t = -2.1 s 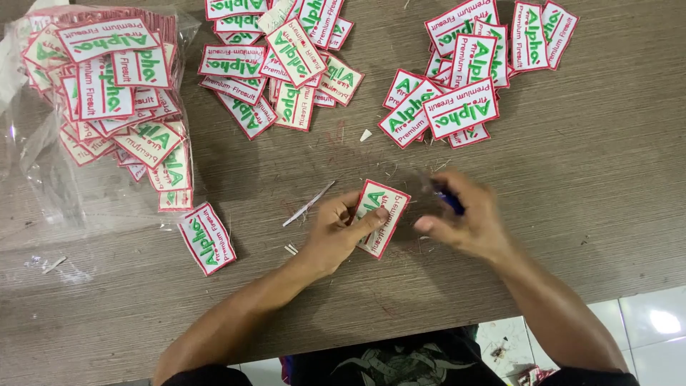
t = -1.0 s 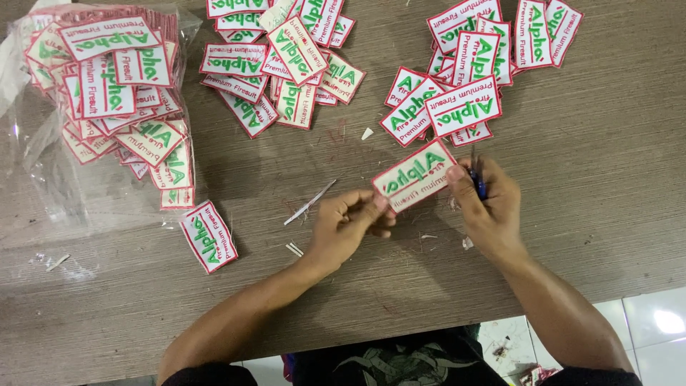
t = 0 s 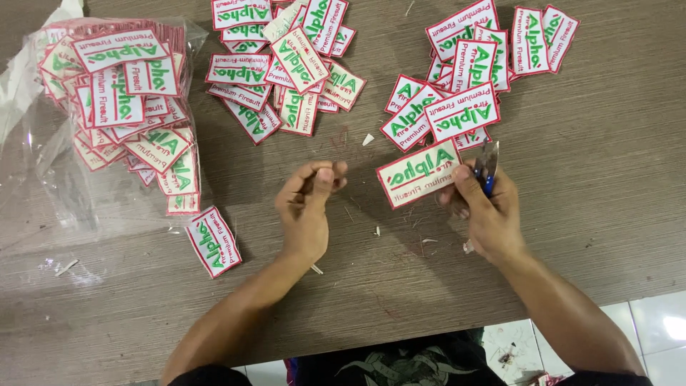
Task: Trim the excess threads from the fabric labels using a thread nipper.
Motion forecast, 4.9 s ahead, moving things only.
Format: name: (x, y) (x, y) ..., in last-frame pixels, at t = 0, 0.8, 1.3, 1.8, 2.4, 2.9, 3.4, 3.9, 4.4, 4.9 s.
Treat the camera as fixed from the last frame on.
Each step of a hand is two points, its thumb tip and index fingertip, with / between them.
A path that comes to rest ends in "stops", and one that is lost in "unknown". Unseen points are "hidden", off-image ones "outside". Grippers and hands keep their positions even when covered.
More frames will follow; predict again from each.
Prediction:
red-bordered Alpha fabric label: (421, 174) (415, 187) (416, 196) (406, 213) (403, 215) (405, 223) (387, 224) stops
blue-handled thread nipper: (488, 173) (421, 202) (429, 202) (436, 208) (428, 205) (459, 191) (466, 195) (449, 210) stops
left hand: (329, 170)/(334, 165) (376, 193)/(379, 186) (383, 201)/(388, 196) (362, 183)/(367, 181) (384, 205)/(387, 192) (390, 210)/(394, 198) (386, 215)/(386, 211) (389, 216)/(391, 204) stops
right hand: (461, 165)/(457, 176) (411, 204)/(427, 187) (418, 201)/(423, 190) (414, 210)/(423, 210) (415, 210)/(435, 196) (445, 194)/(458, 182) (452, 197)/(442, 189) (432, 212)/(432, 222) (431, 209)/(438, 227) (430, 209)/(439, 230)

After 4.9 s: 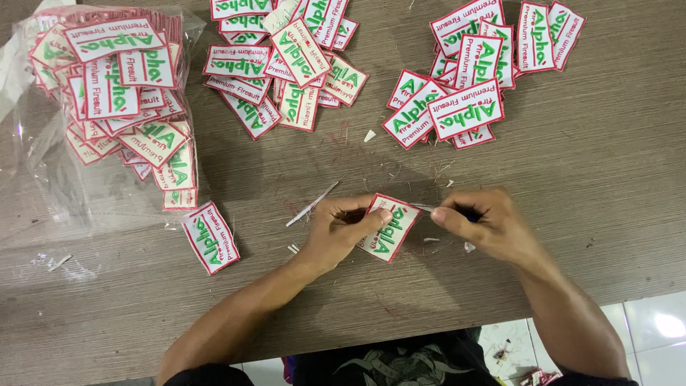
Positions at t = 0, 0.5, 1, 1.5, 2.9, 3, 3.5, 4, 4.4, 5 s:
red-bordered Alpha fabric label: (387, 226) (386, 222) (386, 217) (385, 217) (392, 220) (386, 216) (383, 221) (388, 219) (404, 192) (407, 175)
blue-handled thread nipper: (448, 211) (455, 205) (451, 203) (454, 198) (459, 188) (455, 200) (428, 208) (452, 205) (469, 190) (473, 192)
left hand: (392, 218)/(393, 205) (386, 214)/(385, 201) (410, 280)/(413, 230) (392, 209)/(383, 207) (392, 207)/(390, 206) (388, 204)/(386, 198) (397, 209)/(396, 202) (398, 207)/(396, 200) (384, 207)/(377, 192) (384, 194)/(381, 185)
right hand: (434, 209)/(442, 231) (446, 194)/(451, 219) (419, 214)/(446, 214) (435, 195)/(427, 193) (451, 181)/(449, 191) (440, 201)/(454, 200) (414, 212)/(437, 206) (424, 213)/(435, 193) (447, 180)/(445, 192) (445, 191)/(468, 176)

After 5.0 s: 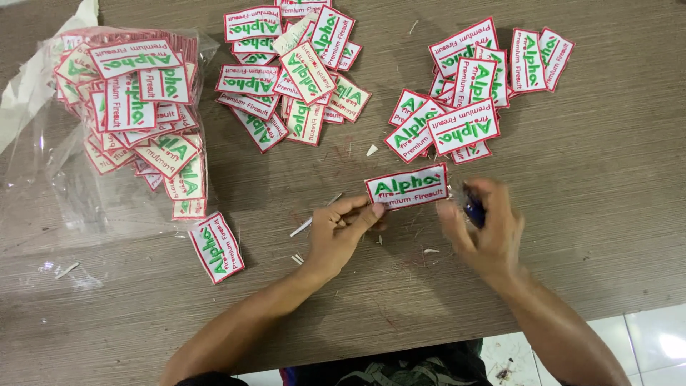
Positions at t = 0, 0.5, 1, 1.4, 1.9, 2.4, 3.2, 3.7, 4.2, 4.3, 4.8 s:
red-bordered Alpha fabric label: (407, 188) (417, 197) (418, 202) (415, 214) (399, 218) (394, 220) (393, 218) (397, 221) (408, 212) (409, 213) (405, 201)
blue-handled thread nipper: (471, 205) (420, 217) (427, 221) (457, 209) (431, 213) (425, 214) (425, 215) (428, 220) (447, 210) (452, 208) (420, 215)
left hand: (385, 206)/(383, 197) (385, 217)/(391, 213) (386, 218)/(392, 216) (374, 200)/(382, 192) (403, 214)/(401, 222) (389, 213)/(384, 226) (393, 204)/(393, 213) (394, 211)/(395, 216) (383, 205)/(393, 211) (387, 202)/(396, 206) (375, 202)/(379, 195)
right hand: (444, 203)/(466, 190) (409, 219)/(425, 208) (416, 224)/(429, 218) (430, 211)/(441, 202) (415, 215)/(437, 209) (409, 217)/(432, 212) (410, 218)/(434, 219) (410, 220)/(435, 222) (425, 213)/(443, 197) (426, 221)/(458, 195) (408, 219)/(433, 211)

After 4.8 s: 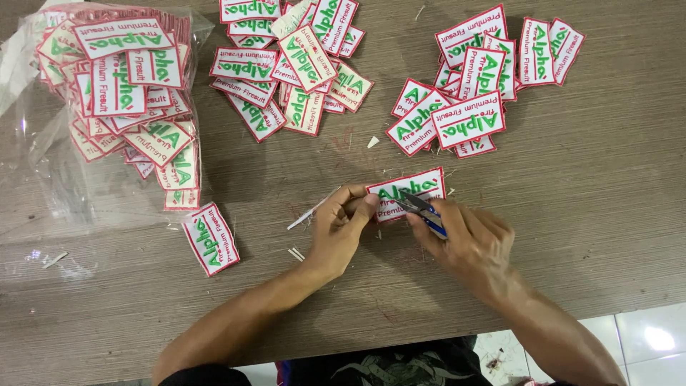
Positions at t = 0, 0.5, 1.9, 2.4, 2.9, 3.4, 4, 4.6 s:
blue-handled thread nipper: (422, 211) (422, 210) (419, 217) (426, 238) (417, 214) (414, 221) (469, 197) (440, 211)
left hand: (375, 197)/(380, 189) (374, 198)/(378, 197) (376, 198)/(378, 194) (380, 198)/(382, 197) (368, 187)/(371, 184) (368, 197)/(373, 197) (398, 215)/(391, 195) (390, 201)/(383, 187)
right hand: (409, 215)/(436, 208) (410, 214)/(435, 209) (401, 219)/(426, 216) (398, 246)/(422, 196) (406, 220)/(425, 209) (399, 224)/(419, 213) (438, 190)/(452, 209) (429, 214)/(448, 208)

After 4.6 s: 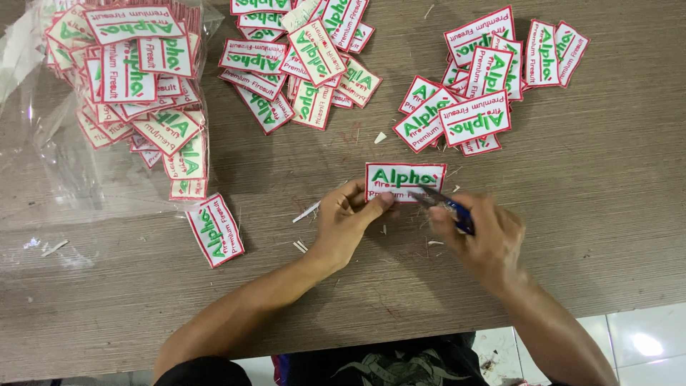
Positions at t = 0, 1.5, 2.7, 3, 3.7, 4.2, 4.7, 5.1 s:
red-bordered Alpha fabric label: (405, 183) (405, 186) (425, 189) (430, 186) (428, 193) (428, 199) (430, 193) (424, 203)
blue-handled thread nipper: (447, 207) (425, 210) (481, 200) (485, 191) (435, 205) (439, 207) (442, 209) (435, 210)
left hand: (399, 195)/(392, 181) (400, 200)/(392, 189) (353, 169)/(363, 163) (394, 198)/(397, 187) (395, 200)/(397, 189) (393, 204)/(397, 196) (397, 208)/(398, 196) (398, 207)/(405, 199)
right hand: (437, 209)/(455, 204) (412, 212)/(434, 199) (464, 183)/(466, 197) (466, 180)/(463, 194) (423, 210)/(445, 196) (422, 211)/(445, 201) (424, 213)/(452, 205) (421, 213)/(444, 209)

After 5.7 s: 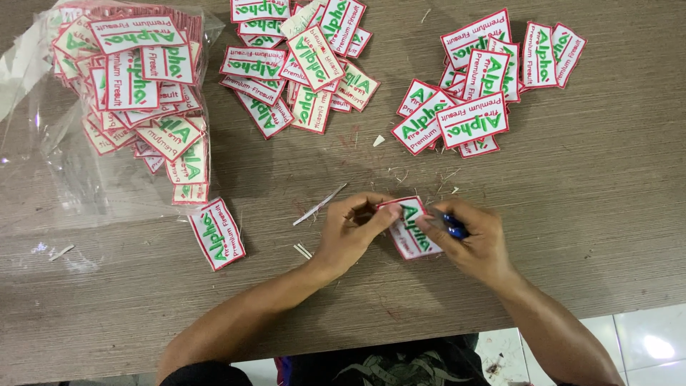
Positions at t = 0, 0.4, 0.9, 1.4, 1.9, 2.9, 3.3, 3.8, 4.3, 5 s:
red-bordered Alpha fabric label: (412, 227) (406, 224) (395, 231) (389, 235) (390, 243) (398, 236) (398, 246) (399, 244) (405, 245) (401, 229)
blue-handled thread nipper: (449, 222) (443, 216) (426, 216) (430, 216) (420, 220) (435, 219) (431, 226) (432, 222) (444, 223) (447, 212)
left hand: (402, 210)/(400, 206) (390, 208)/(393, 204) (386, 209)/(392, 207) (387, 211)/(391, 208) (391, 218)/(394, 219) (398, 212)/(400, 216) (400, 221)/(403, 226) (397, 219)/(402, 221) (400, 221)/(407, 217) (394, 211)/(397, 203)
right hand: (419, 221)/(426, 217) (431, 222)/(445, 211) (415, 218)/(438, 212) (415, 218)/(437, 211) (417, 225)/(434, 223) (421, 223)/(448, 219) (417, 230)/(441, 226) (419, 225)/(442, 221) (427, 220)/(444, 227) (432, 221)/(447, 213)

